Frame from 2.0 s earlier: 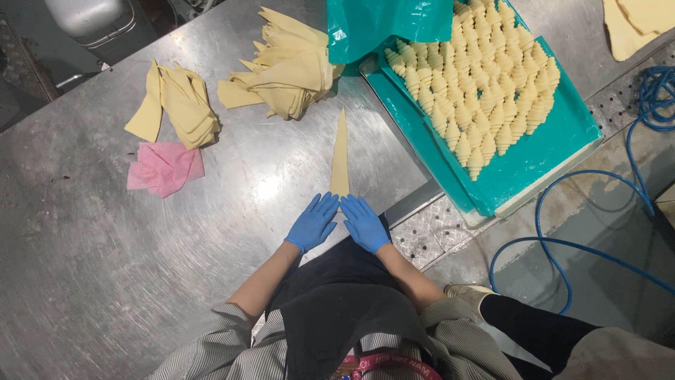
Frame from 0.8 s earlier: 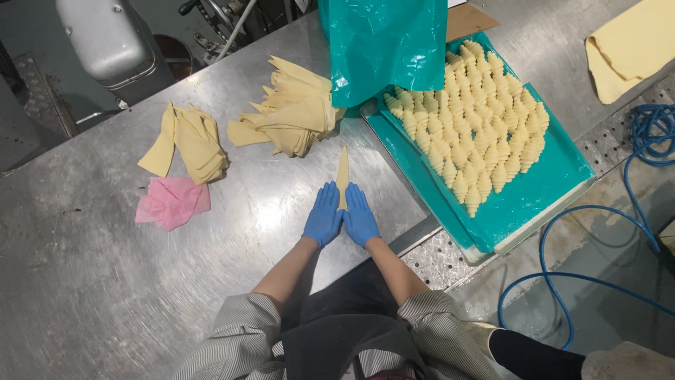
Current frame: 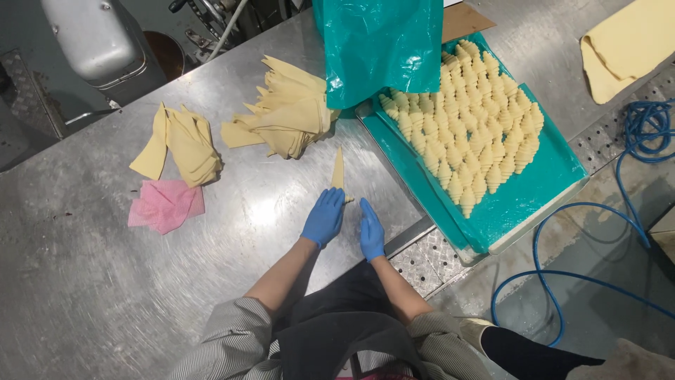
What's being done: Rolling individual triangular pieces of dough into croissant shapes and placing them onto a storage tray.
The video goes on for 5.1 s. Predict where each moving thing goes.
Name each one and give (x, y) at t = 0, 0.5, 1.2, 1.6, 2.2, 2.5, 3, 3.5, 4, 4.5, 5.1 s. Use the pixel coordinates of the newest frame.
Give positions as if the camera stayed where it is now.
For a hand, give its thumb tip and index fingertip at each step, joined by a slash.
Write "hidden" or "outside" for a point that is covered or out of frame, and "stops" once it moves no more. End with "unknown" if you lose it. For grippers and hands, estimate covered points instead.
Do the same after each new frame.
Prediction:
dough triangle for a croissant: (339, 187) (357, 215) (368, 240) (369, 237) (369, 234) (373, 233) (388, 229) (410, 227) (471, 208) (473, 211) (476, 215)
left hand: (339, 211)/(343, 193) (357, 217)/(362, 204) (360, 245)/(369, 228) (362, 241)/(371, 226) (369, 244)/(375, 222) (375, 246)/(379, 224) (388, 238)/(389, 217) (402, 224)/(420, 227) (324, 219)/(335, 227) (290, 223)/(289, 226) (309, 148)/(303, 129)
right hand: (365, 218)/(364, 201) (366, 215)/(360, 210) (406, 244)/(405, 242) (397, 241)/(398, 238) (394, 242)/(392, 233) (400, 241)/(399, 230) (413, 239)/(411, 227) (424, 237)/(424, 209) (463, 211)/(477, 207) (467, 199)/(466, 198) (329, 221)/(334, 203)

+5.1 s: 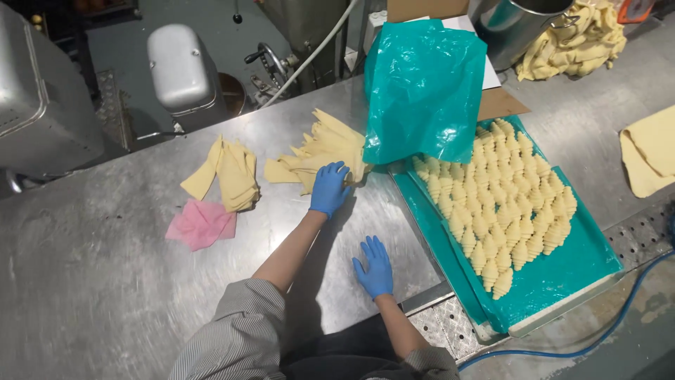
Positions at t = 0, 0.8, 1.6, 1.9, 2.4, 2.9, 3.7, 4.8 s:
dough triangle for a croissant: hidden (345, 164) (301, 231) (263, 266) (286, 262) (344, 293) (358, 263) (358, 256)
dough triangle for a croissant: hidden hidden (331, 236) (333, 199) (324, 169) stops
left hand: (349, 186)/(348, 169) (334, 155)/(330, 153) (280, 225)/(283, 221) (231, 278)/(239, 269) (278, 268)/(283, 263) (348, 301)/(355, 299) (351, 303)/(347, 308) (346, 300)/(324, 305)
right hand: (355, 258)/(362, 242) (356, 254)/(362, 240) (338, 228)/(338, 225) (335, 201)/(339, 197) (346, 220)/(343, 234) (340, 288)/(331, 281) (371, 201)/(368, 205) (379, 237)/(379, 228)

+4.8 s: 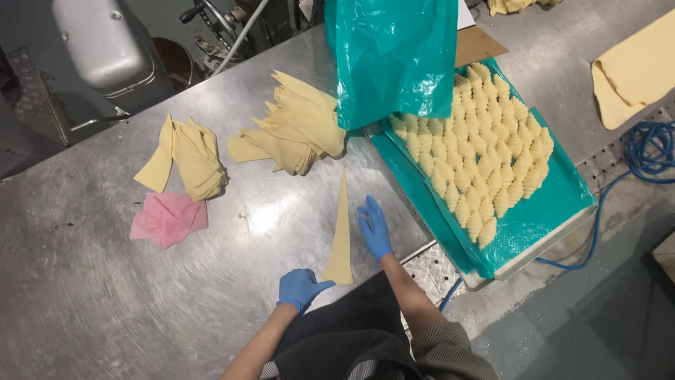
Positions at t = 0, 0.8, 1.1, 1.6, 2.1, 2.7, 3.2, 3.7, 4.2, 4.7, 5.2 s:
dough triangle for a croissant: (341, 241) (346, 238) (344, 245) (345, 240) (348, 231) (346, 222) (343, 224) (343, 220) (345, 206) (345, 240) (366, 261)
left hand: (334, 287)/(312, 295) (345, 276)/(341, 268) (331, 294)/(336, 284) (333, 295)/(341, 271) (344, 274)/(345, 249) (343, 255)/(343, 230) (347, 274)/(348, 249) (352, 259)/(350, 233) (353, 219)/(347, 214) (341, 244)/(346, 225) (361, 259)/(373, 247)
right hand: (360, 219)/(358, 209) (347, 275)/(351, 268) (360, 293)/(358, 278) (355, 298)/(354, 275) (348, 278)/(352, 252) (345, 256)/(349, 231) (368, 235)/(375, 215) (368, 234)/(371, 216) (369, 232)/(372, 214) (370, 246)/(373, 255) (389, 265)/(392, 267)

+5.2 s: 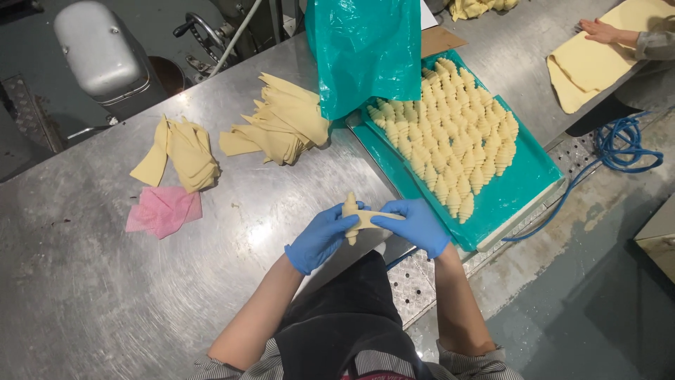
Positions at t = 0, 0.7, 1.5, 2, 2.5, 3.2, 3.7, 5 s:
dough triangle for a croissant: (356, 218) (361, 218) (357, 214) (361, 212) (373, 205) (482, 198) (471, 200) (474, 200)
dough triangle for a croissant: (274, 142) (274, 142) (274, 142) (274, 142) (274, 142) (274, 142) (274, 142) (300, 194)
left hand: (350, 213)/(362, 207) (366, 225)/(368, 206) (363, 221)/(366, 210) (364, 215)/(369, 202) (361, 210)/(373, 200) (295, 225)/(305, 230) (299, 231)/(307, 233) (282, 205)/(308, 214)
right hand: (377, 219)/(381, 223) (383, 221)/(384, 219) (391, 220)/(386, 211) (391, 215)/(387, 203) (390, 213)/(386, 202) (471, 199)/(482, 200) (479, 200)/(480, 191) (318, 201)/(319, 195)

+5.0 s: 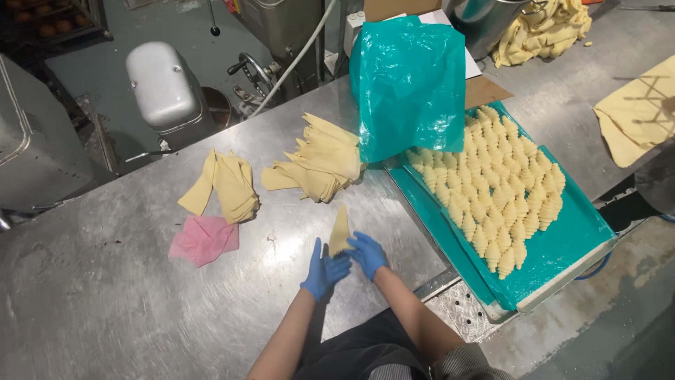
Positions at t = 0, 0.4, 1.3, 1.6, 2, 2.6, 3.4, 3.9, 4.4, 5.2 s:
dough triangle for a croissant: (340, 234) (361, 291) (368, 274) (367, 271) (357, 255) (356, 253) (357, 254) (361, 255) (359, 255) (361, 244)
left hand: (319, 242)/(343, 253) (360, 292)/(363, 284) (367, 316)/(366, 316) (368, 312)/(366, 310) (364, 290)/(360, 292) (351, 301)/(331, 295) (356, 294)/(354, 291) (358, 298)/(359, 293) (352, 322)/(358, 296) (356, 290)/(358, 266)
right hand: (353, 240)/(353, 232) (361, 272)/(349, 275) (367, 221)/(365, 226) (369, 200)/(363, 206) (358, 188)/(356, 193) (374, 221)/(377, 208) (358, 293)/(361, 292) (362, 298)/(365, 296) (370, 320)/(365, 296) (368, 287)/(370, 260)

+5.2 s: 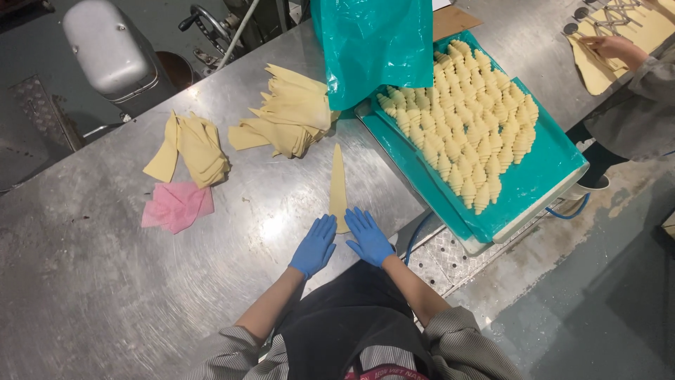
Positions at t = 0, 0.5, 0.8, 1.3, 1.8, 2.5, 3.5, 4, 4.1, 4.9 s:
dough triangle for a croissant: (337, 201) (337, 186) (339, 178) (337, 177) (335, 181) (336, 176) (350, 212) (360, 214) stops
left hand: (334, 245)/(335, 222) (337, 239)/(338, 216) (340, 224)/(338, 201) (338, 222)/(336, 200) (343, 228)/(341, 204) (334, 207)/(338, 192) (349, 207)/(352, 196) (355, 211)/(361, 199) (356, 212)/(362, 199) (360, 216)/(365, 200)
right hand: (347, 241)/(347, 215) (342, 237)/(340, 212) (342, 223)/(341, 199) (339, 222)/(340, 197) (353, 208)/(357, 186) (352, 206)/(355, 185) (357, 213)/(356, 215) (380, 215)/(385, 218) (380, 216)/(385, 217) (380, 213)/(384, 211)

